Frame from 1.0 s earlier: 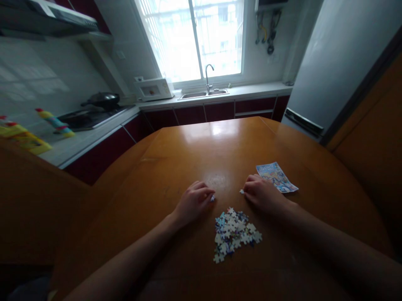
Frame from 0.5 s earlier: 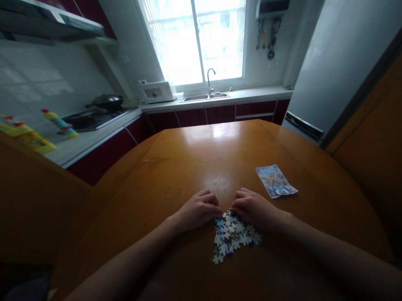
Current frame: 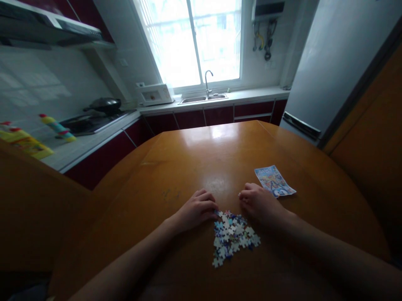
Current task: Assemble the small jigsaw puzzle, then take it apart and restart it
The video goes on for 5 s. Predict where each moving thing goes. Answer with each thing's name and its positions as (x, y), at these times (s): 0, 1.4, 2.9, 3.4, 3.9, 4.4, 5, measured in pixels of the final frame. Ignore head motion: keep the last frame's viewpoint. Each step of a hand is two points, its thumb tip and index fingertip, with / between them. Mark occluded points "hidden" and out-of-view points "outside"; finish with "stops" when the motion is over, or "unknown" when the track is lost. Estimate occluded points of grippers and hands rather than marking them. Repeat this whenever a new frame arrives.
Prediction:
left hand: (218, 218)/(217, 213) (219, 212)/(219, 213) (228, 227)/(230, 223) (233, 231)/(232, 232) (212, 206)/(211, 212) (212, 204)/(212, 209) (216, 214)/(219, 215)
right hand: (242, 202)/(242, 206) (233, 209)/(230, 212) (255, 214)/(254, 218) (253, 230)/(252, 231) (260, 215)/(260, 216) (232, 222)/(232, 220) (254, 198)/(257, 199)

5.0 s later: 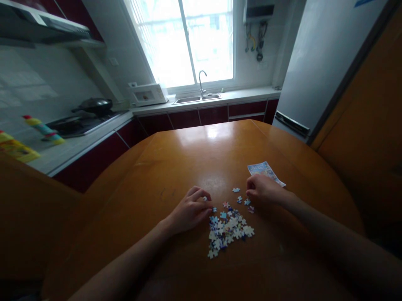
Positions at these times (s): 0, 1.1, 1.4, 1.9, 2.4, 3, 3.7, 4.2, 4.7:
left hand: (210, 209)/(214, 210) (210, 215)/(215, 217) (200, 211)/(203, 213) (196, 229)/(201, 227) (222, 228)/(225, 222) (235, 223)/(234, 223) (213, 211)/(211, 213) (199, 235)/(196, 241) (208, 233)/(218, 234)
right hand: (247, 193)/(250, 194) (246, 217)/(245, 222) (250, 205)/(250, 212) (260, 226)/(257, 232) (261, 232)/(261, 238) (266, 224)/(261, 226) (226, 214)/(226, 215) (265, 204)/(263, 207) (245, 211)/(239, 212)

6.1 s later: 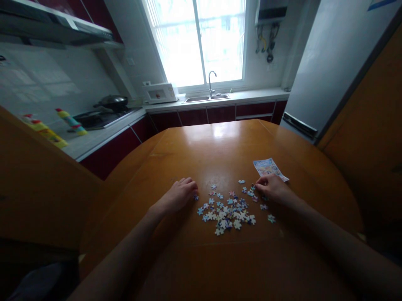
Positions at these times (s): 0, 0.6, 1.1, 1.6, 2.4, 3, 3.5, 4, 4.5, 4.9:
left hand: (196, 191)/(196, 194) (211, 206)/(206, 203) (214, 215)/(215, 219) unknown
right hand: (256, 185)/(255, 189) (256, 184)/(256, 186) (227, 214)/(222, 214) (235, 244)/(234, 248) (238, 222)/(234, 226) (257, 259)/(256, 256) (263, 262)/(263, 265) (266, 269)/(264, 272) (266, 242)/(262, 241) (237, 235)/(231, 233)

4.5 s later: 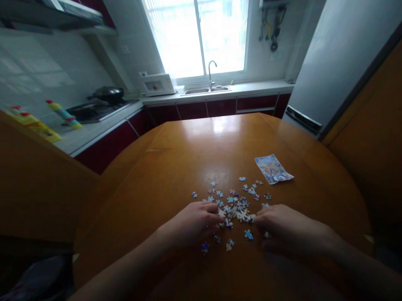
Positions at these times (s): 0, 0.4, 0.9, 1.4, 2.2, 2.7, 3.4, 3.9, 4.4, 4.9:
left hand: (219, 230)/(223, 230) (223, 237)/(225, 240) (223, 238)/(224, 237) (187, 218)/(188, 218) (231, 219)/(236, 216) (226, 221)/(227, 223) (222, 215)/(225, 213) (204, 188)/(202, 190) (201, 189)/(200, 192) (231, 227)/(243, 219)
right hand: (267, 243)/(263, 242) (237, 236)/(231, 233) (238, 233)/(233, 232) (267, 198)/(265, 198) (245, 216)/(243, 218) (259, 202)/(253, 204) (243, 210)/(238, 210) (239, 206)/(238, 212) (267, 187)/(267, 190) (256, 217)/(255, 220)

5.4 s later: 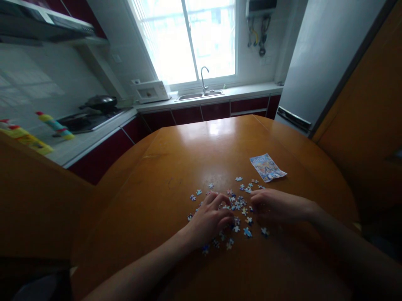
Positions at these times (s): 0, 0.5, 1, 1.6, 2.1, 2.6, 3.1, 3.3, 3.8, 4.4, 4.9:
left hand: (231, 219)/(234, 218) (230, 220)/(233, 221) (226, 214)/(232, 210) (225, 209)/(226, 210) (197, 190)/(197, 193) (191, 191)/(192, 193) (216, 210)/(221, 205) (225, 229)/(228, 231) (211, 196)/(212, 183) (220, 207)/(222, 190) (220, 208)/(225, 193)
right hand: (261, 215)/(261, 219) (265, 218)/(264, 222) (257, 189)/(257, 194) (257, 183)/(255, 186) (256, 182)/(255, 186) (258, 181)/(257, 185) (252, 196)/(247, 193) (251, 189)/(247, 190) (243, 192)/(237, 180) (259, 193)/(261, 195) (267, 199)/(267, 203)

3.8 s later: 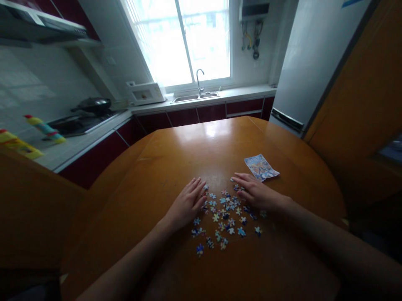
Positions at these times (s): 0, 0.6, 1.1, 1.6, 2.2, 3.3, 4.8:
pile of small jigsaw pieces: (225, 215) (232, 212) (233, 212) (222, 216) (234, 210) (239, 210) (222, 218)
left hand: (207, 197)/(207, 184) (215, 208)/(217, 191) (215, 209)/(220, 194) (213, 207)/(215, 190) (232, 225)/(239, 207) (235, 219)/(238, 205) (210, 246)/(215, 214)
right hand: (238, 193)/(232, 181) (254, 193)/(256, 194) (261, 198)/(261, 202) (227, 201)/(223, 184) (244, 212)/(231, 196) (261, 191)/(258, 195) (244, 237)/(229, 211)

